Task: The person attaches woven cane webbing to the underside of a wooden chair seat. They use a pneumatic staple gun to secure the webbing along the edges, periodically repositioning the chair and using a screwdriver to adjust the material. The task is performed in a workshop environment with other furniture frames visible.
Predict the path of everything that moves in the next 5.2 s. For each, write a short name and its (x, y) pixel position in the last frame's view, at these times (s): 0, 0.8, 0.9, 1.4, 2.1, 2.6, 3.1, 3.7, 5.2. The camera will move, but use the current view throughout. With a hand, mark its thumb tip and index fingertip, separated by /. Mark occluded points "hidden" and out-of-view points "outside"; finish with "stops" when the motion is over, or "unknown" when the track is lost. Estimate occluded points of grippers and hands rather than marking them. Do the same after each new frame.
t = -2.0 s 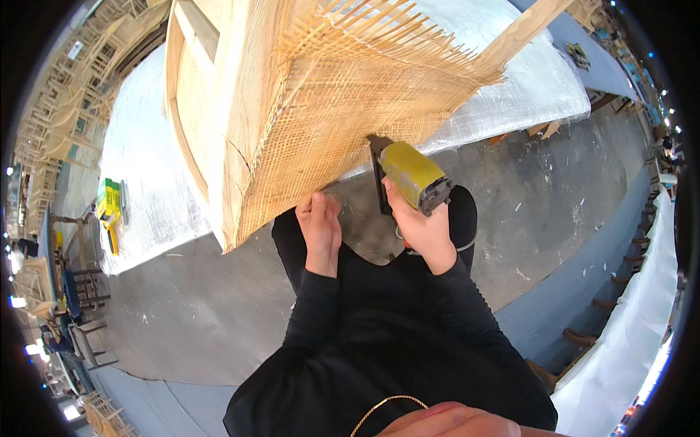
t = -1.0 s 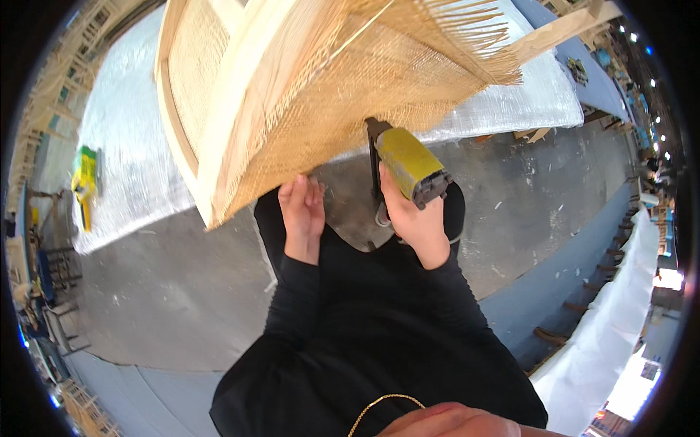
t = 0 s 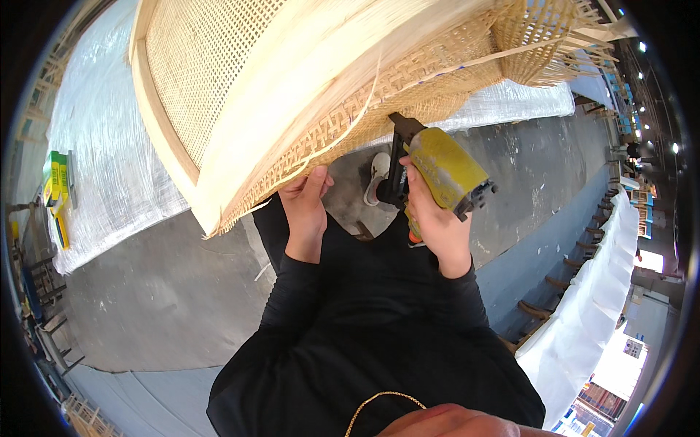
yellow pneumatic staple gun: (440, 167) (420, 163) (416, 166) (418, 168) (402, 168) (408, 181) (389, 181) (375, 182) (375, 177)
wooden chair with cane webbing: (312, 71) (306, 76) (303, 72) (301, 75) (298, 66) (292, 75) (297, 73) (292, 70) (293, 47)
left hand: (317, 163)/(323, 169) (308, 165)/(316, 175) (308, 162)/(317, 173) (308, 164)/(318, 181) (287, 169)/(293, 170) (284, 172)/(286, 174) (271, 172)/(279, 180) (267, 173)/(277, 181) (249, 179)/(258, 185)
right hand: (406, 182)/(407, 168) (390, 186)/(393, 169) (384, 188)/(389, 171) (386, 191)/(386, 176) (375, 189)/(377, 172) (373, 201)/(371, 185) (364, 196)/(362, 183) (347, 205)/(355, 185) (364, 203)/(373, 189)

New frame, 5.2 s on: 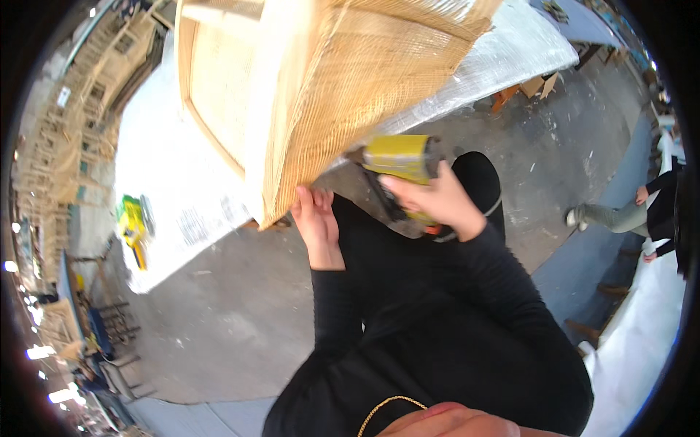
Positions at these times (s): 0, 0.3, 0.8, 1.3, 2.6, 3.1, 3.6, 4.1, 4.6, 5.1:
yellow pneumatic staple gun: (396, 160) (527, 79) (514, 53) (514, 53) (514, 53) (514, 53) (514, 53) (514, 53) (514, 53) (508, 47)
wooden chair with cane webbing: (312, 82) (315, 78) (325, 62) (326, 65) (328, 119) (321, 126) (309, 100) (310, 99) (308, 107) (320, 109)
left hand: (302, 189)/(310, 194) (266, 240)/(253, 228) (258, 154)/(229, 143) (334, 135)/(287, 109) (347, 173)/(351, 171) (353, 155)/(373, 163) (333, 152)/(358, 166) (339, 156)/(351, 161) (339, 156)/(352, 164) (343, 157)/(357, 164)
right hand: (392, 182)/(400, 173) (526, 90)/(530, 74) (476, 36)/(477, 31) (451, 78)/(439, 73) (363, 136)/(367, 128) (368, 142)/(369, 132) (358, 132)/(355, 131) (358, 137)/(357, 137) (402, 143)/(394, 135) (508, 56)/(513, 42)

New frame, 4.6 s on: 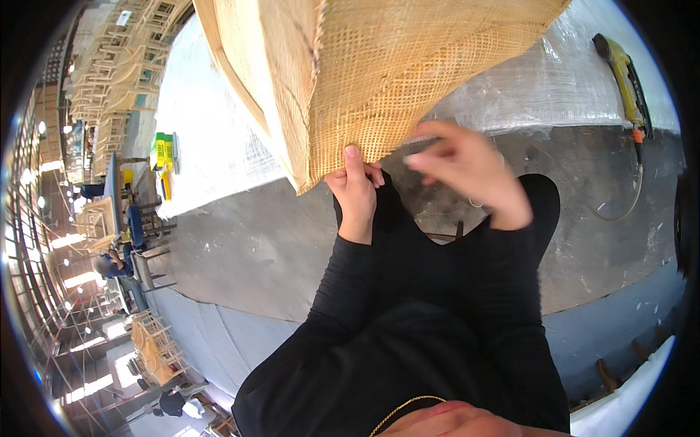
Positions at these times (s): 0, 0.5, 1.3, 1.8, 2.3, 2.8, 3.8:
yellow pneumatic staple gun: (622, 76) (617, 63) (445, 189) (426, 173) (435, 181) (416, 172) (403, 178)
wooden chair with cane webbing: (345, 68) (348, 74) (347, 87) (345, 86) (355, 82) (348, 70) (346, 74)
left hand: (346, 146)/(368, 153) (352, 147)/(372, 155) (365, 146)/(384, 153) (372, 145)/(382, 143) (373, 151)/(386, 152) (369, 143)/(381, 143) (372, 142)/(383, 144)
right hand: (422, 152)/(423, 134) (615, 74)/(623, 60) (418, 207)/(429, 175) (398, 197)/(406, 159) (410, 201)/(408, 180) (395, 205)/(404, 169) (390, 205)/(395, 175)

